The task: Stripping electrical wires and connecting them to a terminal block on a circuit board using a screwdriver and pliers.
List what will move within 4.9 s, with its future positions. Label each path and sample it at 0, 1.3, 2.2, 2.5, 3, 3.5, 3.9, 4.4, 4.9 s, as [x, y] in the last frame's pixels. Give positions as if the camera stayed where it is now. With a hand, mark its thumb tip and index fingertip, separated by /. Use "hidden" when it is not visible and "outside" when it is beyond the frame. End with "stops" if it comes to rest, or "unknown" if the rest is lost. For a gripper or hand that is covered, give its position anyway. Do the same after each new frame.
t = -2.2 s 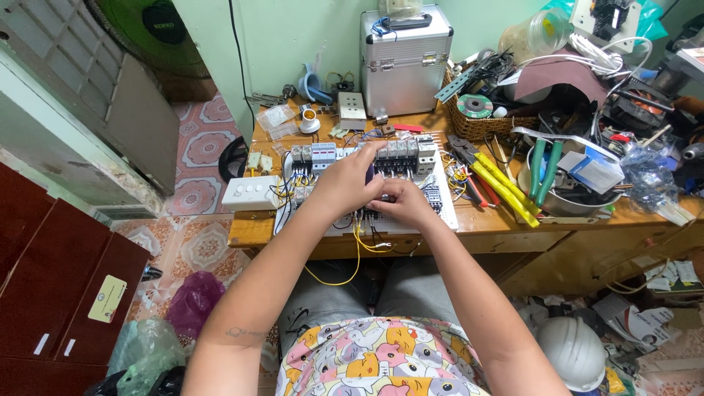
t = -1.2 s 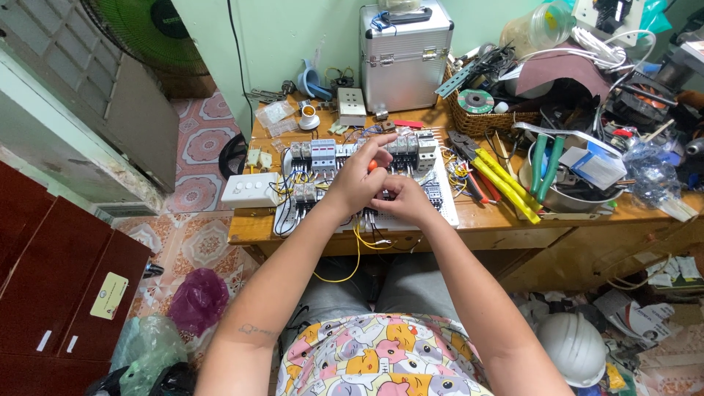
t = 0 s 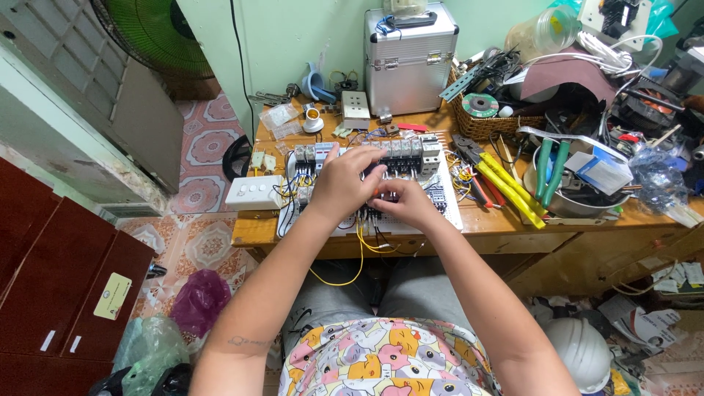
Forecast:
left hand: [380, 168]/[387, 153] [378, 170]/[383, 153] [383, 171]/[387, 155] [385, 170]/[389, 145] [379, 166]/[382, 147] [375, 169]/[378, 150] [389, 172]/[391, 132] [370, 172]/[387, 140] [379, 167]/[381, 152]
right hand: [370, 202]/[369, 196] [367, 205]/[372, 196] [370, 203]/[372, 198] [370, 203]/[372, 197] [368, 201]/[370, 195] [371, 203]/[371, 194] [367, 202]/[373, 199] [372, 188]/[372, 148] [362, 190]/[375, 163]

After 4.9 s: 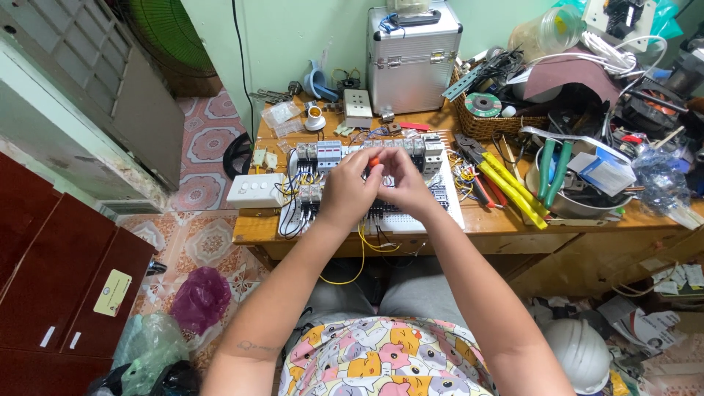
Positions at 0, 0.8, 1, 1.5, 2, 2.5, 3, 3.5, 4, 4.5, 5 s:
orange and blue screwdriver: [374, 168] [376, 174] [377, 175] [364, 172] [367, 174] [370, 176] [377, 175] [372, 173] [357, 174] [362, 172] [369, 183]
left hand: [380, 166]/[383, 151] [363, 132]/[345, 103] [372, 134]/[359, 100] [363, 163]/[371, 134] [382, 138]/[369, 108] [355, 122]/[346, 90] [374, 124]/[363, 88] [387, 137]/[382, 106] [360, 161]/[365, 143] [365, 162]/[370, 149] [380, 172]/[367, 171]
right hand: [363, 189]/[376, 162] [384, 168]/[373, 141] [373, 176]/[374, 152] [362, 176]/[377, 139] [391, 132]/[376, 112] [374, 165]/[369, 136] [377, 175]/[374, 146] [372, 167]/[368, 148] [377, 178]/[379, 154] [370, 203]/[370, 198] [377, 208]/[374, 205]

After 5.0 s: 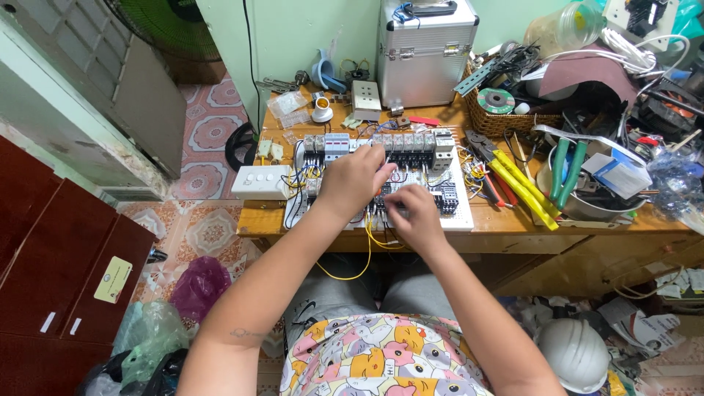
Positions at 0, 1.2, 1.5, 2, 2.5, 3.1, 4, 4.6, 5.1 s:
orange and blue screwdriver: [381, 178] hidden hidden hidden [393, 167] [385, 177] [385, 171] hidden hidden
left hand: [393, 168]/[379, 166] [389, 174]/[387, 157] [401, 169]/[385, 159] [394, 172]/[398, 142] [387, 154]/[396, 129] [395, 197]/[381, 152] [398, 165]/[377, 166] [398, 170]/[376, 162] [388, 167]/[368, 166]
right hand: [387, 204]/[383, 201] [371, 221]/[381, 223] [378, 210]/[386, 207] [380, 186]/[386, 181] [407, 141]/[407, 114] [395, 119]/[402, 85] [384, 203]/[386, 204] [391, 249]/[394, 244] [396, 253]/[399, 252]

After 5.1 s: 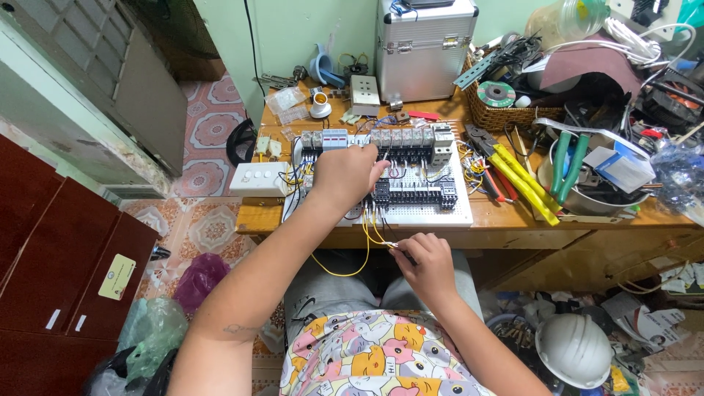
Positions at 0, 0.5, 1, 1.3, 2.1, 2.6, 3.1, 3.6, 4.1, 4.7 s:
short yellow wire: [377, 242] [383, 236] [386, 236] [386, 239] [369, 250] [425, 265] [479, 141] hidden hidden hidden
left hand: [385, 165]/[365, 164] [387, 162]/[372, 154] [384, 164]/[369, 157] [384, 169]/[388, 142] [384, 162]/[364, 165] [386, 154]/[369, 159] [379, 154]/[364, 163] [382, 173]/[384, 147] stops
right hand: [395, 251]/[398, 250] [398, 252]/[401, 251] [400, 251]/[402, 252] [396, 253]/[398, 255] [378, 263]/[383, 267] [439, 279]/[438, 280] [481, 152]/[486, 152] [387, 188]/[385, 138] [368, 182]/[373, 162] [363, 184]/[372, 159]

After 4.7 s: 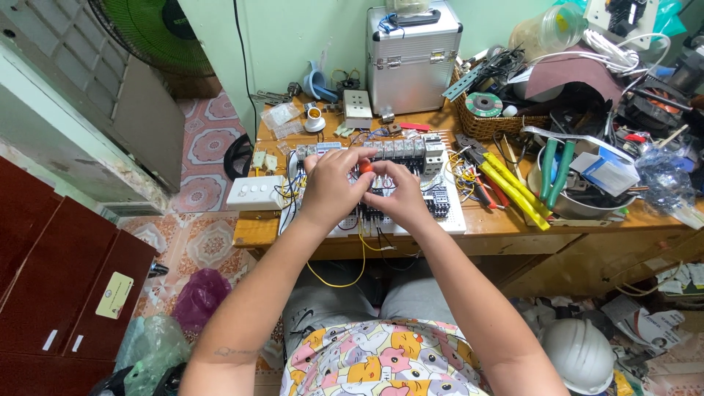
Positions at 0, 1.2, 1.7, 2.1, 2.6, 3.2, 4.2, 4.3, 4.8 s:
orange and blue screwdriver: [365, 172] hidden [367, 175] hidden hidden hidden [372, 182] [370, 182] [390, 185]
left hand: [372, 176]/[375, 157] [373, 176]/[387, 147] [367, 179]/[374, 161] [376, 178]/[377, 164] [377, 178]/[381, 169] [377, 177]/[382, 162] [378, 194]/[370, 163] [375, 200]/[365, 169] [379, 233]/[377, 216]
right hand: [358, 194]/[366, 170] [359, 191]/[361, 182] [364, 192]/[362, 164] [361, 190]/[369, 166] [363, 189]/[371, 171] [359, 191]/[365, 177] [368, 194]/[369, 177] [368, 195]/[365, 175] [382, 194]/[384, 180]

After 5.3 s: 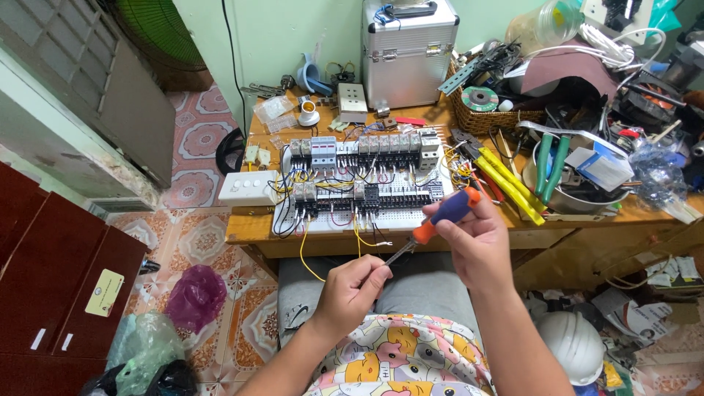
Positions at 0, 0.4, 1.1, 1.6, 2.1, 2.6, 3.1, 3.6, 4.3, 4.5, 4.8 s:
orange and blue screwdriver: [448, 213] [462, 225] [444, 242] [587, 193] [684, 249] [454, 231] [444, 221] [437, 226] [435, 232] [429, 204] [416, 203]
metal screwdriver shaft: [397, 255] [407, 271] [398, 282] [373, 256] [206, 237] [349, 214] [370, 216] [368, 220] [386, 230] [391, 201] [383, 202]
left hand: [385, 271]/[387, 281] [389, 287]/[390, 302] [407, 287]/[411, 298] [366, 270]/[377, 276] [213, 248]/[214, 235] [308, 223]/[323, 223] [324, 219]/[342, 219] [332, 209]/[346, 210] [365, 234]/[369, 225] [374, 207]/[377, 201] [366, 203]/[367, 201]
right hand: [440, 225]/[448, 201] [459, 234]/[469, 196] [422, 273]/[419, 235] [545, 194]/[555, 182] [650, 254]/[647, 242] [455, 233]/[444, 217] [446, 219]/[433, 210] [437, 226]/[427, 216] [414, 242]/[416, 220] [405, 211]/[422, 200] [400, 207]/[408, 195]

